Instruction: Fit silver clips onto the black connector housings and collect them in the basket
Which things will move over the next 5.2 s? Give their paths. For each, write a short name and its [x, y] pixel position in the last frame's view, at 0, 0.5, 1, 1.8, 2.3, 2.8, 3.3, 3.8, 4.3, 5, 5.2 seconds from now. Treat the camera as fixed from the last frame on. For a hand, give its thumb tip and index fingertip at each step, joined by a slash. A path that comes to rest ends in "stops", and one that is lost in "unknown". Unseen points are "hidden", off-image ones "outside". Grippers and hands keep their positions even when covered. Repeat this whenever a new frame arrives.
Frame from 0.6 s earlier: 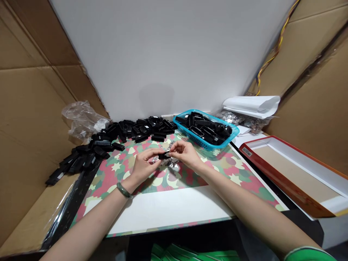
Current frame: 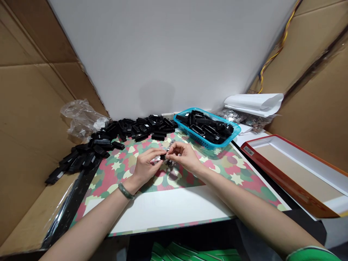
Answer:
black connector housing: [164, 157] [164, 157] [169, 155] [169, 160] [170, 159] [169, 159] [169, 159] [168, 158] [169, 160] stops
left hand: [163, 158]/[168, 154] [163, 158]/[168, 154] [165, 158]/[163, 150] [164, 159]/[163, 151] [164, 160]/[163, 151] [165, 160]/[164, 152] [164, 160]/[164, 152] [160, 158]/[163, 157] [162, 159]/[163, 156] [160, 158]/[162, 156] [158, 153]/[161, 156]
right hand: [165, 156]/[170, 154] [165, 155]/[170, 155] [166, 154]/[165, 156] [164, 160]/[160, 155] [163, 161]/[161, 160] [165, 162]/[161, 158] stops

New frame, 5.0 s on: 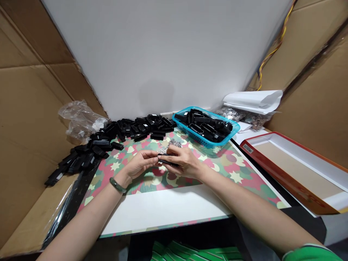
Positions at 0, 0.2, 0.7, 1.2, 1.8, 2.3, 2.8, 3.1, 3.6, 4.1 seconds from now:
black connector housing: [168, 160] [167, 160] [167, 162] [169, 152] [162, 151] [152, 153] [152, 154] [152, 154] [164, 160] [168, 163]
left hand: [159, 158]/[161, 156] [157, 153]/[159, 155] [158, 159]/[160, 152] [157, 149]/[160, 150] [160, 154]/[159, 148] [160, 155]/[160, 149] [158, 156]/[159, 151] [158, 157]/[159, 151] [162, 155]/[162, 147] [164, 160]/[164, 152]
right hand: [165, 163]/[159, 160] [165, 163]/[158, 160] [164, 164]/[157, 162] [165, 152]/[163, 155] [167, 146]/[169, 154] [172, 144]/[172, 148] [175, 149]/[175, 150] [175, 150]/[176, 152] [168, 152]/[169, 155] [167, 155]/[166, 158]

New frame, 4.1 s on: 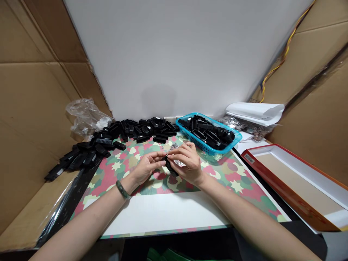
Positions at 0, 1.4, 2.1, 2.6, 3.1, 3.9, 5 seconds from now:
left hand: [168, 163]/[167, 156] [167, 158]/[170, 152] [164, 156]/[166, 152] [166, 160]/[167, 152] [165, 161]/[165, 155] [167, 166]/[167, 157] [168, 167]/[167, 160]
right hand: [170, 158]/[169, 161] [169, 157]/[167, 159] [169, 159]/[164, 152] [168, 159]/[164, 150] [169, 162]/[162, 158] [165, 160]/[167, 155] [164, 162]/[166, 157]

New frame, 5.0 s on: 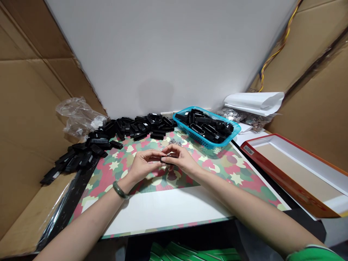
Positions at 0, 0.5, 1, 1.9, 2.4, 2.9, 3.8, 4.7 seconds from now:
black connector housing: [168, 159] [169, 160] [168, 161] [167, 155] [168, 155] [166, 150] [165, 152] [166, 155]
left hand: [166, 163]/[165, 156] [164, 161]/[164, 154] [164, 163]/[163, 157] [161, 156]/[161, 149] [162, 157]/[158, 146] [158, 152]/[156, 144] [160, 154]/[160, 148] [162, 157]/[161, 151]
right hand: [161, 159]/[164, 153] [165, 162]/[160, 159] [165, 163]/[159, 163] [166, 158]/[160, 151] [167, 156]/[162, 153] [166, 153]/[164, 151] [168, 152]/[171, 150] [181, 140]/[182, 146]

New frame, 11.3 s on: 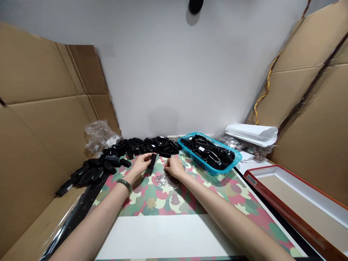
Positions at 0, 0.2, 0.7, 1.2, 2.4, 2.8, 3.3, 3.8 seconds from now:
black connector housing: [152, 162] [151, 163] [150, 169] [154, 171] [171, 182] [172, 192] [172, 192] [168, 179]
left hand: [154, 160]/[158, 154] [156, 164]/[155, 152] [154, 164]/[155, 160] [153, 168]/[156, 161] [168, 181]/[168, 181] [169, 188]/[171, 188] [168, 189]/[171, 189] [165, 182]/[166, 176]
right hand: [167, 169]/[166, 169] [168, 168]/[166, 168] [168, 168]/[165, 169] [165, 171]/[168, 170] [168, 173]/[170, 173] [164, 178]/[167, 180] [165, 179]/[166, 181] [169, 180]/[162, 174]

